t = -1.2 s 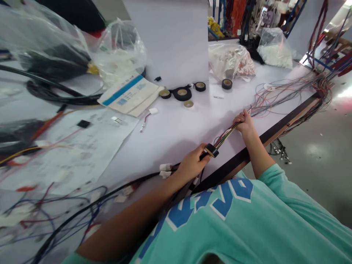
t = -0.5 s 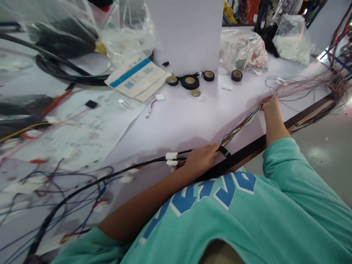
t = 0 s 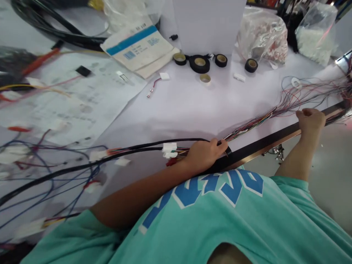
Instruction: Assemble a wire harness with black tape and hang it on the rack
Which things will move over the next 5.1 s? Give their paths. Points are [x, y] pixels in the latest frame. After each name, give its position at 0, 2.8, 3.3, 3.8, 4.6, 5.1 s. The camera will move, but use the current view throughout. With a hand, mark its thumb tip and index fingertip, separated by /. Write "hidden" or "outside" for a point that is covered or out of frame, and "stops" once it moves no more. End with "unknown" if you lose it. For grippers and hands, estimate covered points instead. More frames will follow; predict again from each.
multicolored wire harness: [224, 141] [219, 134] [219, 137] [216, 141] [216, 143] [214, 145]
black tape roll: [227, 150] [222, 143] stops
left hand: [216, 148]/[222, 142] [219, 139]/[232, 135] [176, 134]/[189, 128] [167, 145]/[167, 149] [170, 144]/[167, 151] unknown

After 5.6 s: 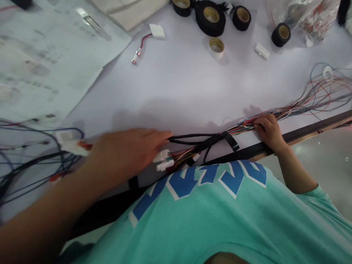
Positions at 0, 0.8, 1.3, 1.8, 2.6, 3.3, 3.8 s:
multicolored wire harness: [220, 137] [225, 131] [221, 134] [224, 130] [223, 125] [219, 112] [220, 127]
left hand: [159, 139]/[168, 135] [187, 141]/[192, 144] [7, 228]/[18, 219] [110, 195]/[115, 194] [163, 182]/[156, 175] [216, 172]/[216, 165] [186, 165]/[188, 165]
right hand: [254, 124]/[251, 125] [256, 121]/[254, 121] [257, 121]/[257, 119] unknown

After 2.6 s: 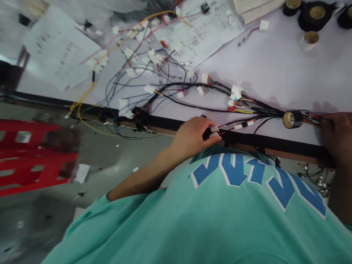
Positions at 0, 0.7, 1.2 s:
multicolored wire harness: [281, 114] [274, 108] [274, 116]
left hand: [215, 134]/[212, 129] [255, 152]/[255, 148] [234, 133]/[234, 135]
right hand: [321, 123]/[320, 123] [316, 116]/[316, 115] [317, 120]/[313, 122]

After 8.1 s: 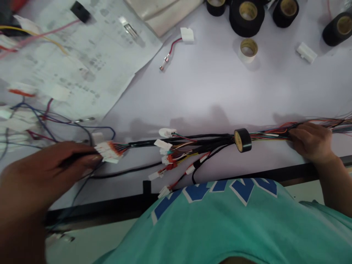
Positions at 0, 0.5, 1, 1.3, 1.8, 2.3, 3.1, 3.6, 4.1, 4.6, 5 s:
multicolored wire harness: [231, 139] [225, 141] [222, 139] [225, 139] [230, 143] [234, 145] [239, 139] [239, 140] [239, 139] [238, 139] [248, 148]
black tape roll: [243, 140] [243, 140] [243, 140] [243, 140] [243, 140] [243, 140] [246, 123] [249, 151] [245, 152] [243, 153] [247, 144]
right hand: [288, 134]/[288, 136] [286, 136]/[285, 137] [284, 135]/[282, 137] [284, 136]/[284, 137] [285, 135]/[287, 137] [290, 134]/[288, 136] [243, 122]/[239, 114] [245, 164]/[246, 153] [244, 169]/[243, 157] [244, 170]/[247, 155] [240, 146]/[238, 140]

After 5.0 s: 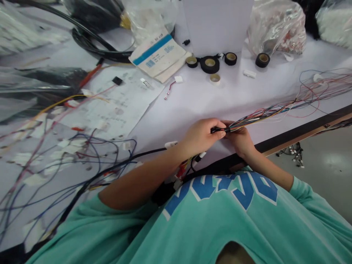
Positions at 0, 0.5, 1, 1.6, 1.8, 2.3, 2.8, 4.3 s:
multicolored wire harness: [225, 130] [220, 130] [221, 130] [221, 133] [219, 131] [221, 132] [219, 134] [215, 131]
black tape roll: [229, 133] [214, 116] [222, 119] [217, 121] [214, 124] [225, 139] [211, 122] [217, 133]
left hand: [222, 132]/[225, 129] [218, 127]/[216, 128] [218, 130]/[220, 129] [219, 135]/[222, 134] [219, 136]/[220, 135] [219, 136]/[223, 135] [217, 136]/[212, 136] [208, 130]/[214, 133]
right hand: [221, 130]/[220, 128] [217, 122]/[217, 119] [235, 134]/[231, 132] [213, 118]/[214, 113] [206, 117]/[208, 110] [225, 144]/[226, 138] [216, 130]/[218, 132] [217, 135]/[217, 134]

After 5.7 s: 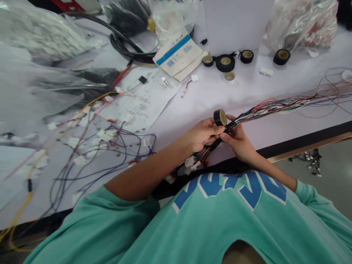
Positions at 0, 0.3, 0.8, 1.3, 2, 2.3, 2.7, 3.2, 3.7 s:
multicolored wire harness: [227, 129] [228, 130] [230, 131] [232, 132] [235, 136] [236, 133] [233, 134] stops
black tape roll: [220, 117] [224, 120] [232, 134] [231, 139] [220, 142] [219, 142] [215, 138] [221, 126] [224, 125]
left hand: [227, 129]/[227, 126] [222, 134]/[221, 127] [221, 132]/[225, 133] [238, 135]/[225, 134] [237, 142]/[222, 136] [231, 136]/[224, 137] [222, 137]/[222, 138] [223, 137]/[222, 137] [225, 138]/[222, 141]
right hand: [220, 135]/[224, 115] [221, 136]/[224, 119] [220, 141]/[224, 122] [217, 144]/[223, 121] [225, 146]/[225, 146] [221, 139]/[222, 139] [220, 142]/[220, 134] [220, 149]/[216, 134] [232, 122]/[233, 116]

